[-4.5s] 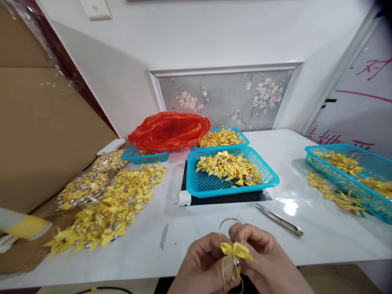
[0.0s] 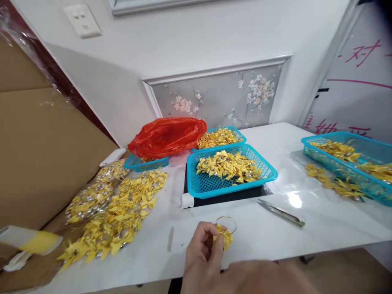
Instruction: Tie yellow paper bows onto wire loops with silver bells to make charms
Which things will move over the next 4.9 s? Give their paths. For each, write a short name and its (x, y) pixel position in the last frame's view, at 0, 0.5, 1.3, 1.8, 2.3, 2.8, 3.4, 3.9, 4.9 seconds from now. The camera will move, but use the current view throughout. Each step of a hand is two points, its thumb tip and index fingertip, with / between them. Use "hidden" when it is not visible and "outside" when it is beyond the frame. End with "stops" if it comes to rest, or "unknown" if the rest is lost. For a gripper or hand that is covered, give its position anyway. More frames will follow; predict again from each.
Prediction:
yellow bow charm with silver bells and wire loop: (224, 236) (227, 237) (224, 242) (226, 246) (226, 248) (222, 237) (222, 242) (220, 240) (225, 250)
left hand: (227, 236)/(223, 241) (222, 232)/(231, 248) (226, 247)/(224, 268) (221, 242)/(220, 261) (226, 242)/(224, 262) (227, 242)/(228, 258) (221, 238)/(220, 254) (220, 240)/(219, 256) (216, 239)/(213, 249)

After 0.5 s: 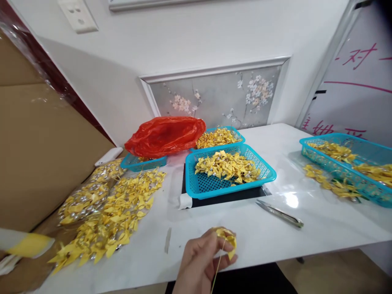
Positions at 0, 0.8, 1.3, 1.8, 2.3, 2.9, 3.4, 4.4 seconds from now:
yellow bow charm with silver bells and wire loop: (226, 239) (223, 245) (224, 249) (225, 251) (221, 240) (221, 245) (219, 242) (223, 253)
left hand: (221, 234)/(230, 251) (225, 250)/(223, 272) (220, 245)/(219, 264) (225, 245)/(222, 266) (226, 245)/(227, 261) (219, 241)/(219, 257) (219, 243)/(218, 259) (215, 241)/(212, 252)

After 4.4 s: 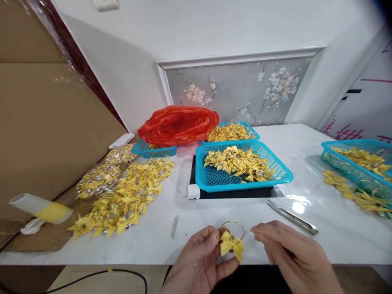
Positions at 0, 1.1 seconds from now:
left hand: (224, 232)/(219, 242) (233, 230)/(214, 236)
right hand: (263, 237)/(253, 237) (299, 207)/(291, 205)

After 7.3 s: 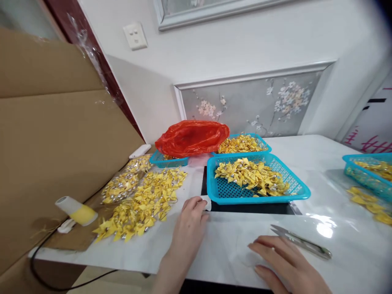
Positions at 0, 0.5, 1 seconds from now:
left hand: (202, 210)/(210, 206) (212, 206)/(209, 198) (211, 209)/(212, 201)

